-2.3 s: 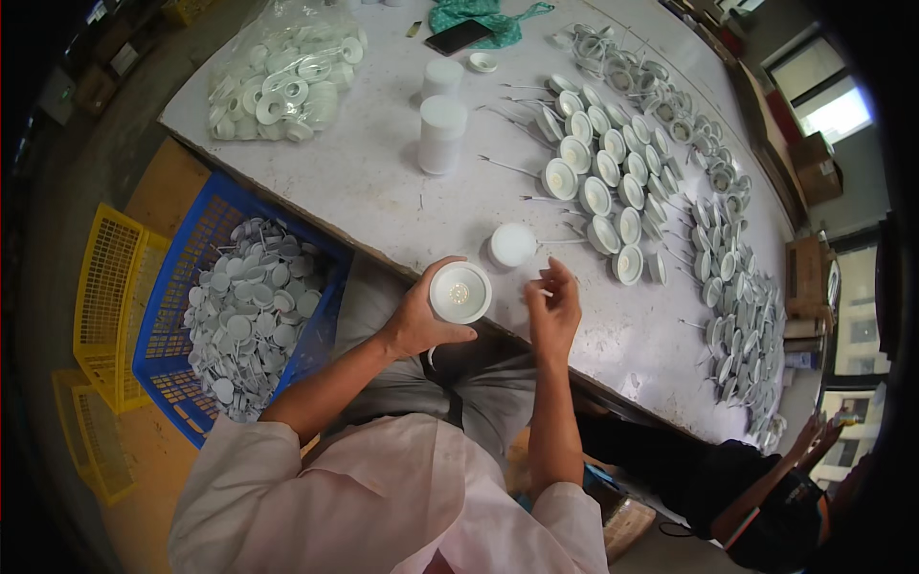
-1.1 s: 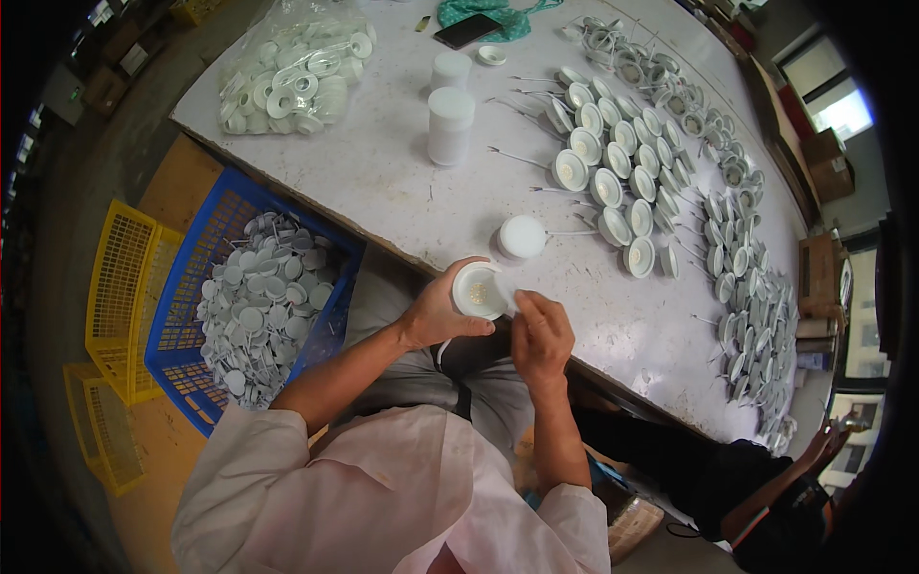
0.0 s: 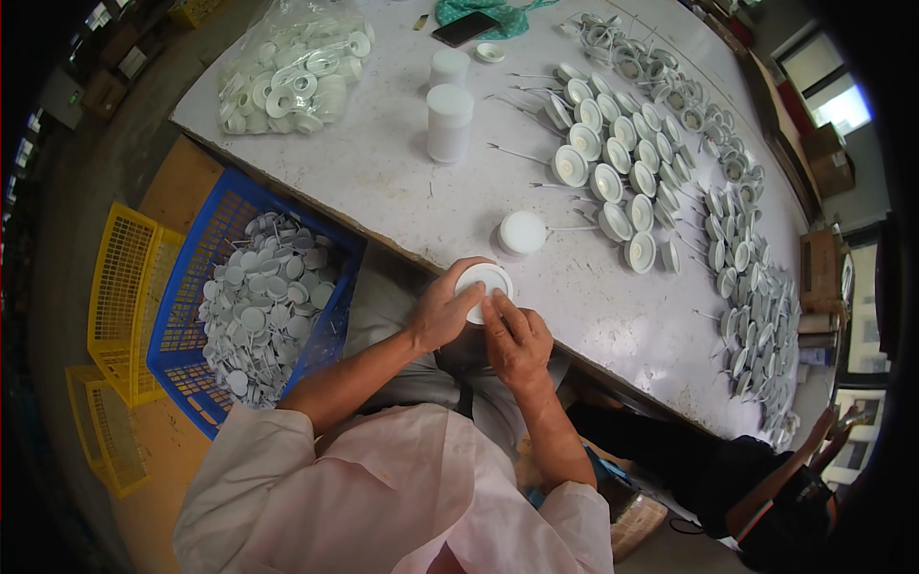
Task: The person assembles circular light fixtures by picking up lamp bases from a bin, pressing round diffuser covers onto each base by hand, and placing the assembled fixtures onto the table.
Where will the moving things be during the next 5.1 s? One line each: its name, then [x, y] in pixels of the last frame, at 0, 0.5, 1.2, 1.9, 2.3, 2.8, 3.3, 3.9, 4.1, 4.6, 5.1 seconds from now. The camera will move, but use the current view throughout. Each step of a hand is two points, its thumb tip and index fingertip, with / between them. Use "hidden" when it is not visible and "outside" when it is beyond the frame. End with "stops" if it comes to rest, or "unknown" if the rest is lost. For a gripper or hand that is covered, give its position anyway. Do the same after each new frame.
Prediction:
white round lamp base with wire: [484, 291] [355, 260] hidden hidden hidden hidden hidden hidden hidden hidden hidden
white round diffuser disc: [485, 288] [355, 259] hidden hidden hidden hidden hidden hidden hidden hidden hidden
white round lamp base with wire: hidden hidden [698, 346] [698, 346] [698, 346] [657, 351] [625, 345] [589, 349] [580, 348] [571, 343] [566, 340]
white round diffuser disc: [523, 231] [523, 231] [538, 234] [593, 281] [674, 378] [664, 375] [652, 370] [620, 360] [579, 348] [570, 340] [565, 338]
left hand: [480, 286]/[488, 265] [363, 268]/[353, 236] [304, 304]/[301, 293] [532, 312]/[540, 298] [638, 350]/[643, 335] [589, 323]/[591, 313] [606, 364]/[625, 313] [566, 383]/[574, 321] [557, 384]/[571, 324] [563, 358]/[569, 325] [558, 333]/[569, 322]
right hand: [494, 326]/[488, 302] [522, 286]/[538, 264] [550, 243]/[551, 247] [596, 285]/[599, 287] [671, 382]/[665, 386] [658, 382]/[655, 381] [644, 378]/[645, 376] [608, 371]/[618, 357] [580, 375]/[586, 353] [557, 372]/[567, 347] [549, 371]/[555, 350]

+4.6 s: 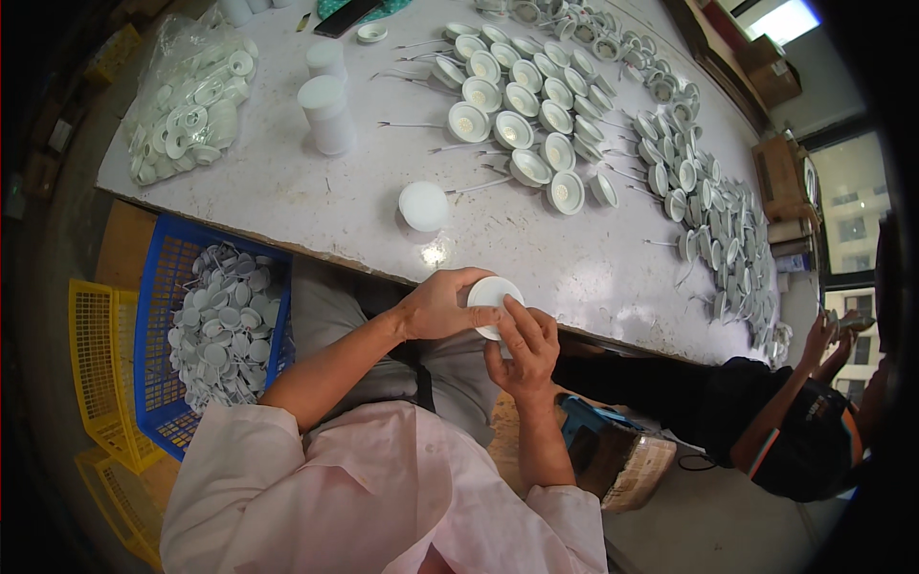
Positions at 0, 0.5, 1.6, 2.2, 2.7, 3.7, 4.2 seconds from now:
white round lamp base with wire: hidden hidden [662, 268] [657, 256] [483, 263] [429, 268] [402, 271]
white round diffuser disc: [424, 205] [424, 205] [424, 205] [424, 205] [424, 205] [455, 211] [476, 243]
left hand: [497, 322]/[501, 286] [486, 298]/[497, 283] [217, 322]/[216, 312] [260, 325]/[259, 317] [475, 323]/[459, 244] unknown
right hand: [499, 338]/[498, 311] [490, 339]/[486, 316] [526, 262]/[540, 235] [641, 251]/[682, 263] [470, 290]/[529, 247] [456, 211]/[469, 201] [485, 251]/[486, 232]

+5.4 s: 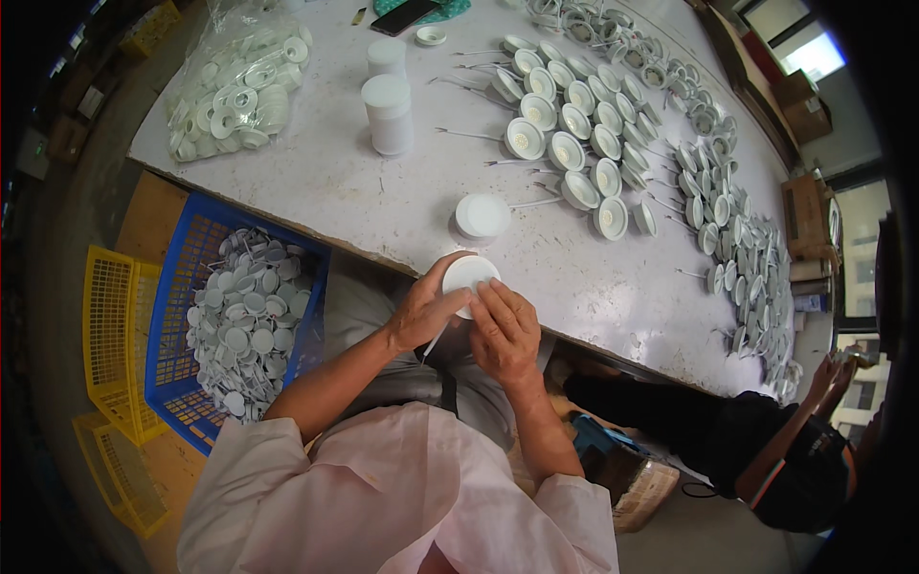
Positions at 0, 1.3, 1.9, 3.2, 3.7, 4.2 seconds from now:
white round lamp base with wire: [471, 284] [259, 305] hidden hidden hidden hidden
white round diffuser disc: [471, 281] [260, 304] hidden hidden hidden hidden
white round lamp base with wire: hidden [674, 264] [640, 267] [419, 293] [455, 281] [479, 282]
white round diffuser disc: [484, 215] [484, 215] [484, 215] [502, 219] [529, 250] [504, 283]
left hand: [468, 291]/[472, 259] [247, 297]/[255, 293] [228, 328]/[223, 316] [436, 336]/[418, 262] [459, 315]/[455, 254] [486, 318]/[483, 253]
right hand: [481, 321]/[474, 299] [663, 262]/[697, 274] [620, 272]/[672, 268] [513, 216]/[518, 230] [541, 262]/[531, 258] [518, 311]/[519, 284]

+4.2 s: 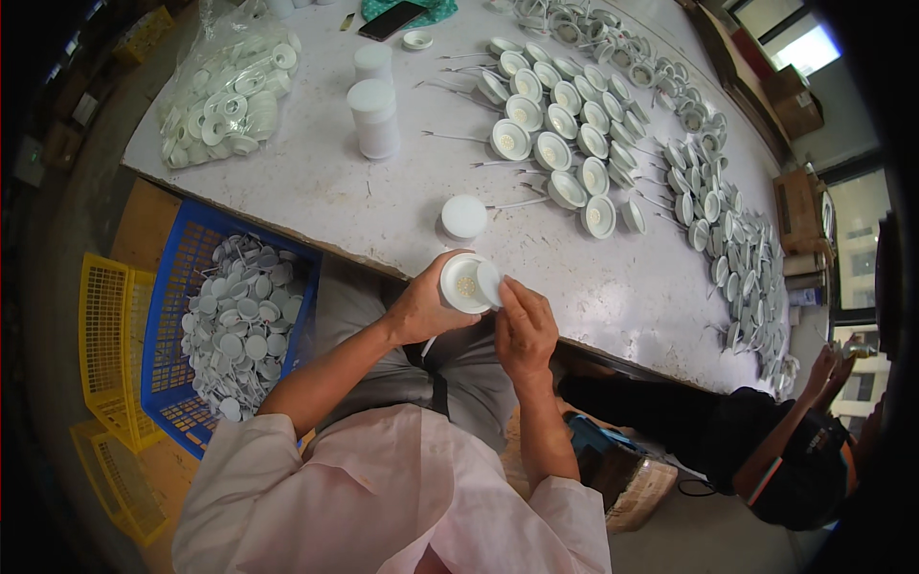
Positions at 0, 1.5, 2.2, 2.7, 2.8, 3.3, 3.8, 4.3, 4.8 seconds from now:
white round lamp base with wire: [467, 283] [471, 285] [258, 302] hidden hidden hidden hidden hidden hidden
white round diffuser disc: [491, 283] [472, 283] [258, 301] hidden hidden hidden hidden hidden hidden
white round lamp base with wire: hidden [681, 288] [687, 284] [620, 265] [566, 264] [367, 311] [369, 319] [366, 298] [375, 301]
left hand: [474, 318]/[469, 254] [474, 297]/[475, 258] [264, 308]/[253, 286] [235, 339]/[231, 334] [283, 324]/[286, 315] [420, 345]/[417, 264] [433, 350]/[442, 288] [410, 337]/[408, 280] [417, 336]/[412, 279]
right hand: [506, 311]/[506, 284] [494, 322]/[487, 297] [679, 279]/[704, 295] [611, 269]/[650, 259] [561, 275]/[608, 248] [415, 323]/[436, 264] [419, 332]/[430, 268] [492, 226]/[507, 220] [497, 208]/[502, 230]

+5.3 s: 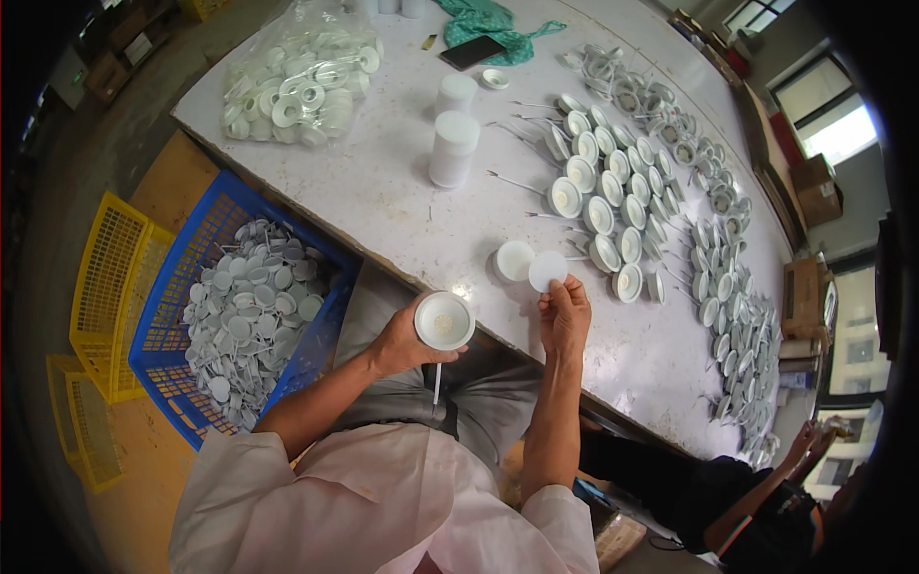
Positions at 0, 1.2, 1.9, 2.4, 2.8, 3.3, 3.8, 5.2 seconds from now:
white round lamp base with wire: [444, 321] [504, 324] [502, 326] [497, 329] [495, 325] [306, 279] hidden hidden
white round diffuser disc: [549, 273] [504, 324] [498, 322] [494, 325] [492, 325] [301, 278] hidden hidden
white round lamp base with wire: hidden [652, 373] [652, 373] [652, 373] [652, 373] [640, 369] [625, 364] [427, 342]
left hand: [455, 359]/[456, 306] [502, 348]/[499, 298] [493, 334]/[496, 298] [490, 333]/[496, 303] [481, 309]/[491, 298] [301, 285]/[298, 267] [233, 306]/[219, 293] [452, 381]/[456, 317]
right hand: [555, 281]/[558, 279] [515, 333]/[512, 323] [506, 327]/[510, 323] [501, 331]/[512, 342] [507, 337]/[513, 341] [614, 372]/[656, 369] [605, 371]/[654, 365] [531, 258]/[538, 276]

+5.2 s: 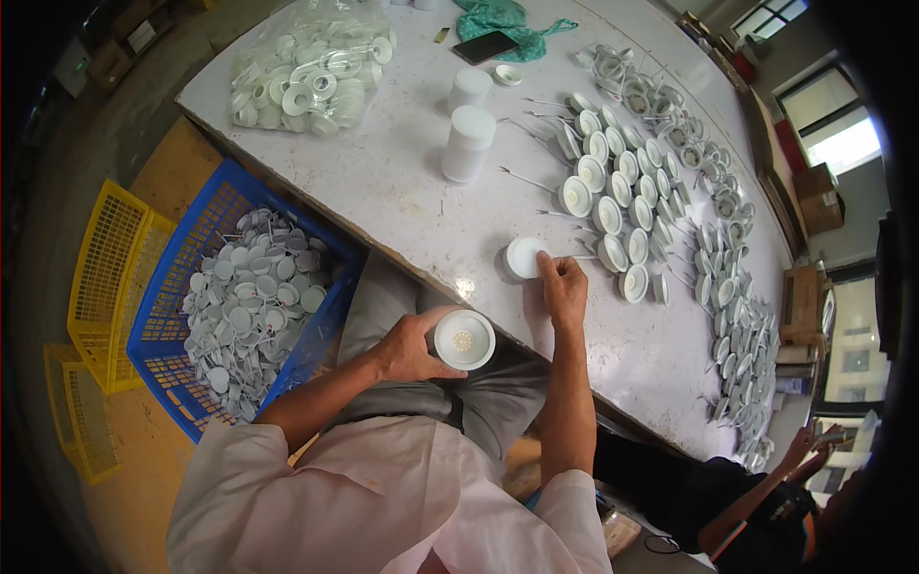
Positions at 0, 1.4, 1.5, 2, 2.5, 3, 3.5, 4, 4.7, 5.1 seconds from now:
white round lamp base with wire: [464, 340] [562, 344] [561, 345] [558, 347] [558, 349] [557, 353] [551, 346] [288, 285] hidden hidden
white round diffuser disc: [527, 257] [526, 336] [526, 336] [508, 335] [503, 332] [503, 338] [496, 334] [284, 283] hidden hidden
white round lamp base with wire: hidden [639, 326] [639, 326] [639, 326] [639, 326] [639, 326] [639, 326] [638, 327] [502, 322] [444, 318]
left hand: [462, 376]/[466, 312] [498, 361]/[501, 299] [498, 360]/[502, 299] [496, 364]/[504, 302] [501, 341]/[501, 308] [498, 333]/[506, 316] [496, 343]/[499, 316] [274, 274]/[276, 269] [466, 354]/[478, 289] [455, 351]/[448, 292]
right hand: [541, 255]/[546, 273] [537, 334]/[531, 336] [537, 335]/[532, 339] [519, 334]/[521, 339] [511, 335]/[519, 337] [510, 340]/[522, 341] [506, 339]/[514, 337] [620, 325]/[655, 326] [478, 346]/[532, 297] [519, 296]/[541, 282]

